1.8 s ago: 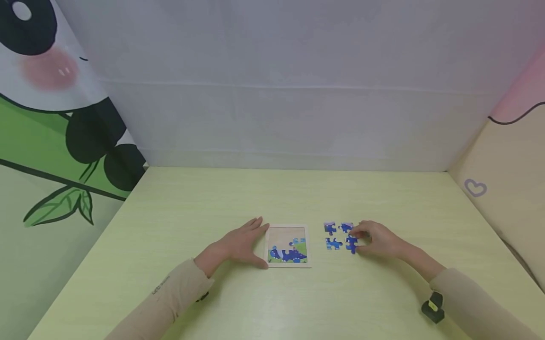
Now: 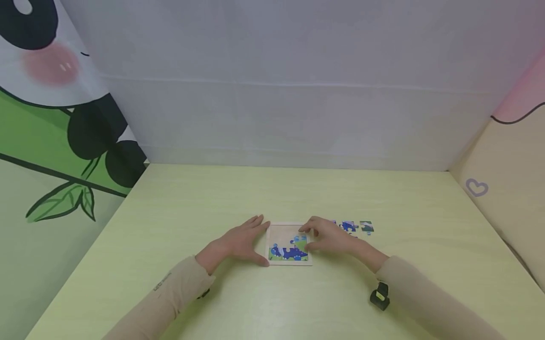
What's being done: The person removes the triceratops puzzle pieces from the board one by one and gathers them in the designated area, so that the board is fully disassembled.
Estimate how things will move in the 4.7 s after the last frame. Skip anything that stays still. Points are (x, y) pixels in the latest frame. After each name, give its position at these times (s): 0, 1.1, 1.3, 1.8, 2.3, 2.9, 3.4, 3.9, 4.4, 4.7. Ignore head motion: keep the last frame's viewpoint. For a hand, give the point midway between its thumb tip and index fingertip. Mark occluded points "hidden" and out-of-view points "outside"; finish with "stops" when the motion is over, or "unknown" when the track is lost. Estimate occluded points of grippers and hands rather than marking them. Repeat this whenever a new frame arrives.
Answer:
light blue and green puzzle piece: (300, 242) (299, 243) (299, 242) (299, 242) (300, 241) (316, 233) (353, 231) (370, 241) stops
right hand: (294, 239) (291, 243) (291, 243) (291, 243) (292, 242) (309, 233) (343, 233) (362, 242) (363, 242) (353, 236)

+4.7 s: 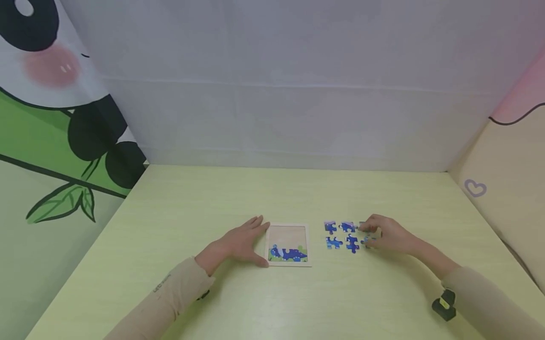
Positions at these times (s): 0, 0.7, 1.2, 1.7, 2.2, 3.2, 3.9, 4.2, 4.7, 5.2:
green and blue corner puzzle piece: (275, 253) (275, 253) (276, 253) (276, 253) (277, 252) (277, 252) (277, 251) (289, 251) (323, 257) (336, 263)
right hand: (352, 236) (287, 245) (269, 252) (269, 252) (269, 252) (269, 252) (271, 251) (281, 251) (317, 256) (330, 263)

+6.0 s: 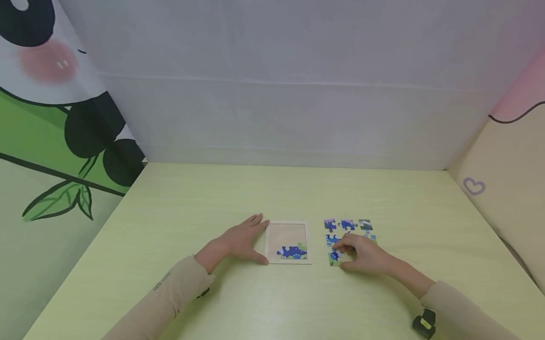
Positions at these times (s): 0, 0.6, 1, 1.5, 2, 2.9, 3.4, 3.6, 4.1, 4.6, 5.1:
blue puzzle piece with green edge: (288, 252) (288, 252) (288, 252) (288, 252) (288, 252) (287, 252) (287, 254) (287, 253) (308, 250) (351, 257) (358, 260)
right hand: (329, 258) (313, 250) (287, 249) (280, 251) (281, 252) (280, 254) (282, 250) (282, 249) (302, 246) (344, 252) (352, 255)

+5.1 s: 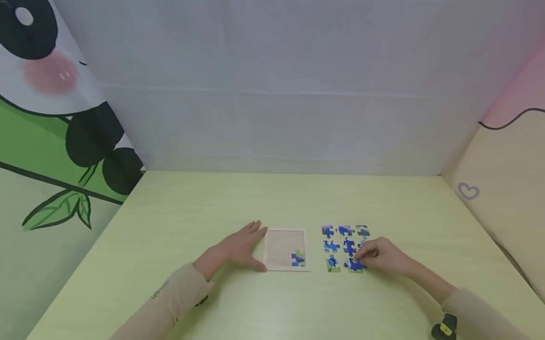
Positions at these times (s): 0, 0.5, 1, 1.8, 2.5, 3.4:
blue and green corner puzzle piece: (298, 259) (298, 259) (298, 259) (304, 244) (305, 244) (367, 253)
right hand: (349, 260) (346, 260) (343, 256) (296, 243) (298, 242) (357, 245)

